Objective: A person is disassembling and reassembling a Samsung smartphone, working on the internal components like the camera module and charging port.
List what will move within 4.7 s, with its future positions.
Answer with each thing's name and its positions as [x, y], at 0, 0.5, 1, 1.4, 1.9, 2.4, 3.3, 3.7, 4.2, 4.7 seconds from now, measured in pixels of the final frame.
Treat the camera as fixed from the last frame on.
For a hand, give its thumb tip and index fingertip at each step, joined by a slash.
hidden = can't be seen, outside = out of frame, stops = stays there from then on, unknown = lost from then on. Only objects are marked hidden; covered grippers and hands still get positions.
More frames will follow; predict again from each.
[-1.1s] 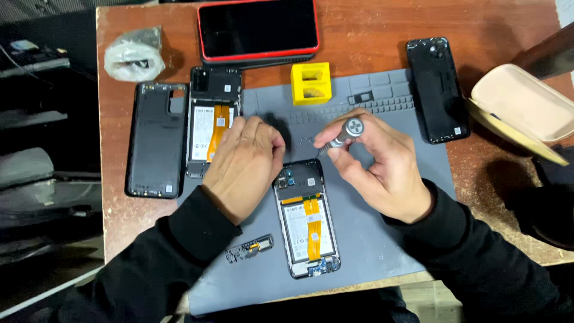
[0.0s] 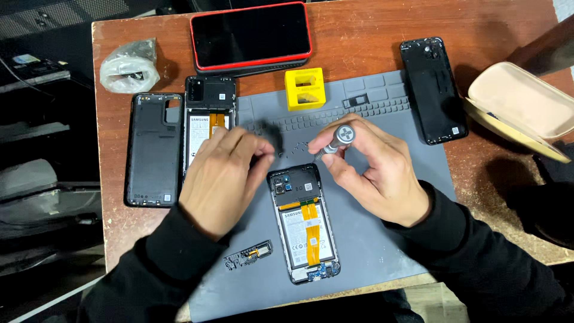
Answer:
silver precision screwdriver: [335, 144] [335, 143] [341, 138] [342, 139] [371, 123] [387, 111] [410, 146] [407, 138] [362, 175] [346, 160]
black plastic motherboard cover: [294, 183] [294, 183] [297, 182] [295, 177] [312, 162] [350, 176] [350, 176] [354, 180] [255, 175] [235, 180]
left hand: [269, 156]/[266, 154] [294, 203]/[285, 167] [294, 199]/[286, 169] [294, 191]/[286, 177] [294, 165]/[289, 166] [338, 163]/[332, 162] [338, 192]/[345, 163] [340, 187]/[343, 177] [241, 186]/[219, 176] [223, 193]/[201, 184]
right hand: [328, 151]/[318, 149] [326, 151]/[318, 147] [331, 147]/[325, 141] [332, 146]/[326, 140] [359, 130]/[357, 123] [376, 117]/[373, 109] [396, 151]/[392, 146] [398, 140]/[377, 139] [343, 185]/[345, 179] [325, 168]/[336, 159]

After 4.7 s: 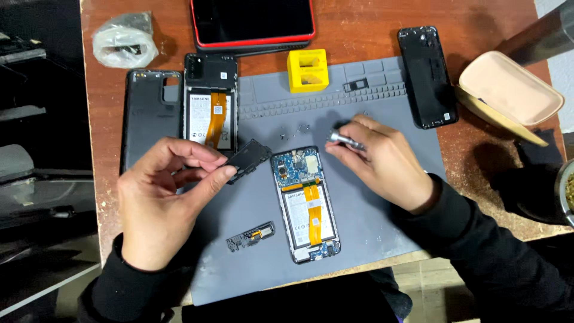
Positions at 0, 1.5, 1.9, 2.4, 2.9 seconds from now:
silver precision screwdriver: [350, 143] [387, 136] [383, 149] [340, 182] [337, 204]
black plastic motherboard cover: [246, 159] [351, 159] [345, 162] stops
small black loudspeaker module: [250, 236] [254, 235] [261, 242] [267, 249] [268, 259]
left hand: [232, 173]/[211, 162] [275, 245]/[266, 217] [275, 249]/[274, 236] [284, 258]/[280, 243] [275, 262]/[264, 232]
right hand: [329, 151]/[340, 142] [364, 141]/[369, 137] [369, 148]/[371, 137] [332, 183]/[342, 173] [340, 189]/[350, 179]

